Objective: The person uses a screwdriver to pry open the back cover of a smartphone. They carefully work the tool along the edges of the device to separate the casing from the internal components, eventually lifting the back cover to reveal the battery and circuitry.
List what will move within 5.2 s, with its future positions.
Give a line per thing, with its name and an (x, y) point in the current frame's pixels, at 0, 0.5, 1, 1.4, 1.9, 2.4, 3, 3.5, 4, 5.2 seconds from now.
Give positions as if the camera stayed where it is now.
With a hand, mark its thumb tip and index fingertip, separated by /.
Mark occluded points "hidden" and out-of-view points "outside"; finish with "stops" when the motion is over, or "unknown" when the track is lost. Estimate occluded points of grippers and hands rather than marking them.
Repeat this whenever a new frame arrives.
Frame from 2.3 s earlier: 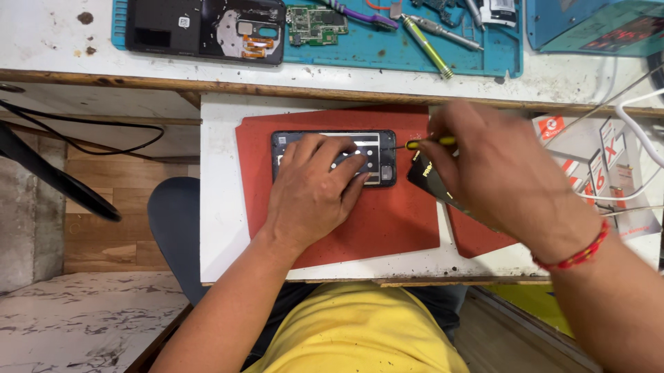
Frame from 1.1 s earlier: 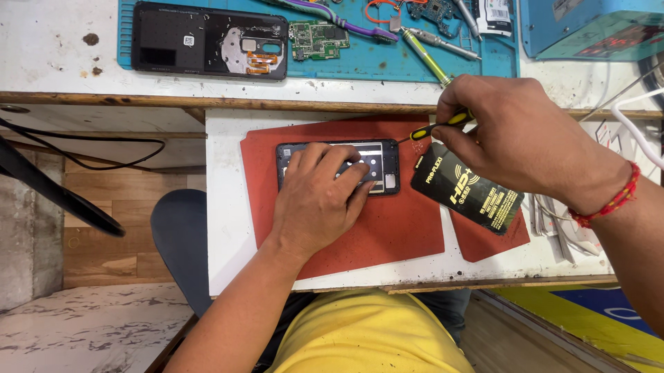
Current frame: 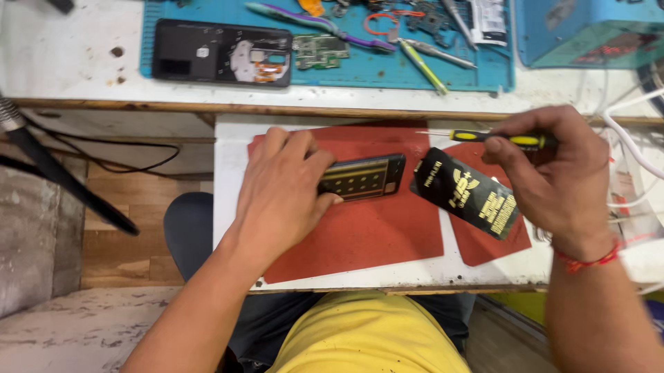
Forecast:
black smartphone with exposed back: (342, 180) (359, 163) (354, 164) (338, 197) (324, 195) (312, 197) (309, 204) (309, 204) (313, 191) (321, 190)
yellow and black screwdriver: (490, 138) (505, 175) (499, 170) (408, 147) (388, 135) (502, 139) (479, 150) (466, 149) (438, 157) (422, 153)
left hand: (332, 197)/(327, 160) (339, 188)/(350, 175) (317, 186)/(314, 157) (309, 198)/(308, 171) (326, 209)/(320, 192) (370, 184)/(370, 180) (359, 169)/(361, 161) (189, 38)/(186, 37) (347, 212)/(315, 160) (351, 218)/(343, 199)
right hand: (493, 138)/(510, 131) (507, 175)/(524, 180) (519, 170)/(522, 179) (403, 174)/(401, 157) (386, 165)/(391, 158) (476, 162)/(478, 163) (456, 173)/(459, 173) (446, 175)/(451, 170) (446, 169)/(442, 148) (424, 159)/(425, 151)

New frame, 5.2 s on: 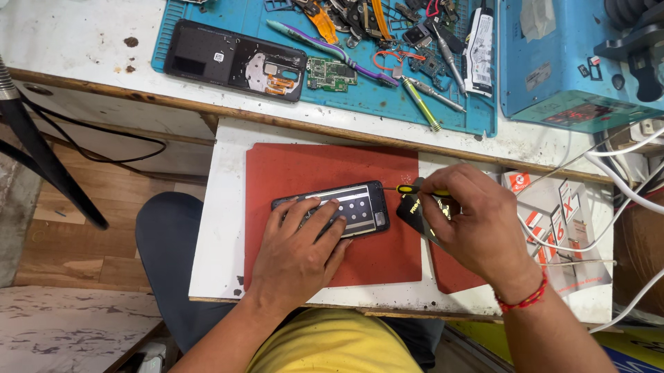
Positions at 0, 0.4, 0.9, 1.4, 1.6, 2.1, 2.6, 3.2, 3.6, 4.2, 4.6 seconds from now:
black smartphone with exposed back: (331, 212) (334, 217) (334, 218) (334, 223) (335, 221) (375, 210) (380, 207) (378, 222) (378, 220) (378, 221) (364, 228)
yellow and black screwdriver: (423, 191) (405, 179) (410, 179) (413, 178) (413, 182) (484, 200) (462, 216) (472, 250) (427, 289) stops
left hand: (346, 242)/(340, 223) (345, 242)/(333, 208) (345, 244)/(324, 201) (346, 245)/(325, 195) (343, 245)/(325, 184) (334, 214)/(347, 198) (334, 218)/(348, 198) (337, 230)/(343, 209) (340, 231)/(349, 212) (345, 236)/(355, 213) (340, 228)/(346, 204)
right hand: (424, 195)/(426, 189) (408, 186)/(404, 176) (407, 187)/(410, 178) (408, 185)/(414, 174) (411, 190)/(411, 180) (486, 199)/(509, 198) (461, 213)/(473, 214) (391, 194)/(423, 192) (390, 195)/(420, 199) (387, 196)/(409, 199) (388, 201)/(404, 184)

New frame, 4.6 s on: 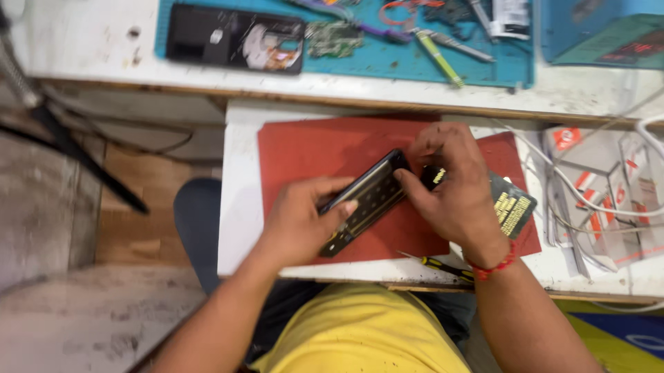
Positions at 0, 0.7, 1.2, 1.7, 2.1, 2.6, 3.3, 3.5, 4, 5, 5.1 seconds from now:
black smartphone with exposed back: (363, 202) (349, 188) (337, 177) (339, 182) (343, 188) (352, 175) (344, 181) (313, 171) (311, 166) (325, 168) (325, 168)
yellow and black screwdriver: (444, 267) (437, 263) (433, 261) (454, 184) (442, 172) (417, 173) (371, 236) (364, 226) (447, 199) (402, 215) (397, 211)
left hand: (354, 203)/(360, 179) (282, 174)/(342, 143) (285, 142)/(359, 124) (292, 142)/(366, 135) (295, 153)/(360, 143) (304, 166)/(327, 149) (356, 194)/(346, 152) (325, 183)/(313, 145) (333, 175)/(312, 159) (344, 178)/(327, 161) (347, 177)/(330, 159)
right hand: (402, 172)/(417, 152) (391, 235)/(394, 214) (431, 269)/(435, 249) (460, 206)/(464, 175) (444, 178)/(449, 168) (389, 208)/(388, 195) (387, 187)/(384, 166) (372, 244)/(368, 217) (441, 212)/(446, 202) (372, 201)/(370, 200) (374, 201)/(372, 200)

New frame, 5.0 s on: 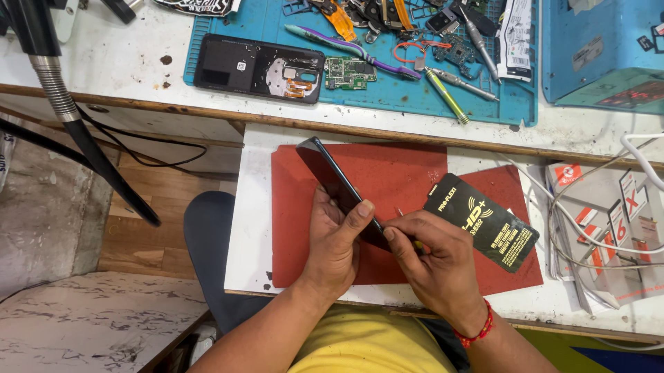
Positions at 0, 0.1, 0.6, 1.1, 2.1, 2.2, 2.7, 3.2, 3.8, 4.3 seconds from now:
black smartphone with exposed back: (345, 194) (346, 193) (348, 196) (353, 196) (354, 194) (355, 194) (370, 198) (399, 204) (401, 200) (393, 231)
yellow and black screwdriver: (417, 245) (413, 241) (396, 280) stops
left hand: (365, 205)/(348, 186) (367, 205)/(351, 185) (375, 209)/(354, 183) (381, 211)/(359, 181) (388, 210)/(362, 186) (389, 210)/(362, 186) (381, 204)/(371, 196) (428, 231)/(390, 200) (426, 236)/(383, 193) (393, 266)/(369, 212)
right hand: (389, 229)/(386, 228) (391, 229)/(388, 228) (395, 232)/(394, 229) (395, 229)/(388, 226) (399, 227)/(397, 227) (399, 227)/(397, 226) (403, 221)/(406, 209) (441, 198)/(433, 179) (451, 208)/(445, 198) (436, 251)/(412, 194)

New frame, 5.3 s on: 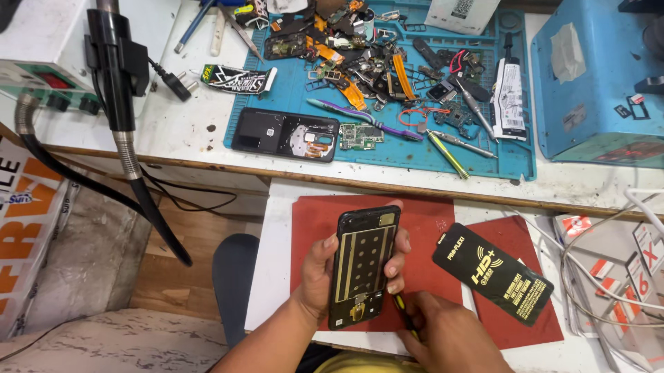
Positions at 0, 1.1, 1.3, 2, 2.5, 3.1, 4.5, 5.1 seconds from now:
black smartphone with exposed back: (363, 267) (370, 295) (372, 293) (370, 284) (367, 284) (370, 285) (359, 277) (358, 278)
yellow and black screwdriver: (406, 314) (433, 272) (432, 266) (433, 248) (427, 238) (428, 241) (441, 244) (444, 246)
left hand: (328, 236)/(395, 206) (352, 249)/(398, 225) (355, 241)/(405, 225) (361, 240)/(398, 215) (365, 237)/(398, 220) (367, 239)/(400, 222) (371, 236)/(391, 216) (371, 238)/(390, 217)
right hand: (403, 338)/(416, 316) (437, 288)/(439, 263) (436, 285)/(435, 263) (438, 267)/(443, 255) (427, 251)/(433, 247) (440, 260)/(439, 249) (437, 251)/(440, 235) (437, 257)/(450, 235)

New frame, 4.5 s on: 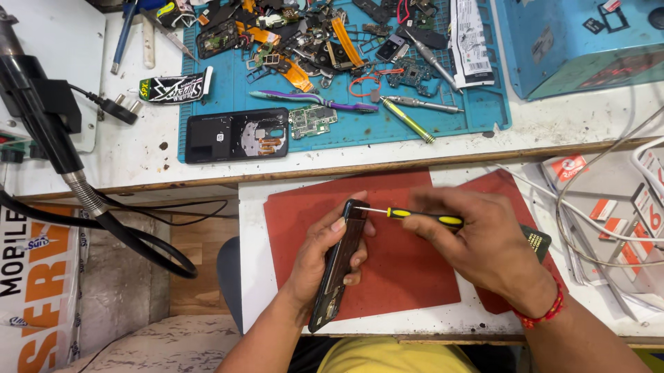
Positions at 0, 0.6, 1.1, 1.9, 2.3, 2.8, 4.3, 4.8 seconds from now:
black smartphone with exposed back: (338, 265) (338, 266) (337, 267) (336, 266) (337, 266) (341, 261) (370, 223) (375, 247)
yellow and black screwdriver: (413, 214) (412, 218) (412, 219) (409, 219) (410, 221) (430, 210) (401, 295) (401, 295)
left hand: (340, 222)/(363, 194) (340, 224)/(362, 195) (340, 225)/(360, 195) (337, 224)/(359, 195) (339, 224)/(361, 195) (345, 234)/(350, 189) (399, 247)/(353, 173) (401, 273)/(354, 186)
right hand: (413, 222)/(414, 204) (411, 229)/(419, 203) (416, 228)/(419, 221) (408, 224)/(416, 208) (406, 234)/(415, 206) (427, 215)/(429, 201) (420, 233)/(418, 224) (423, 265)/(382, 206)

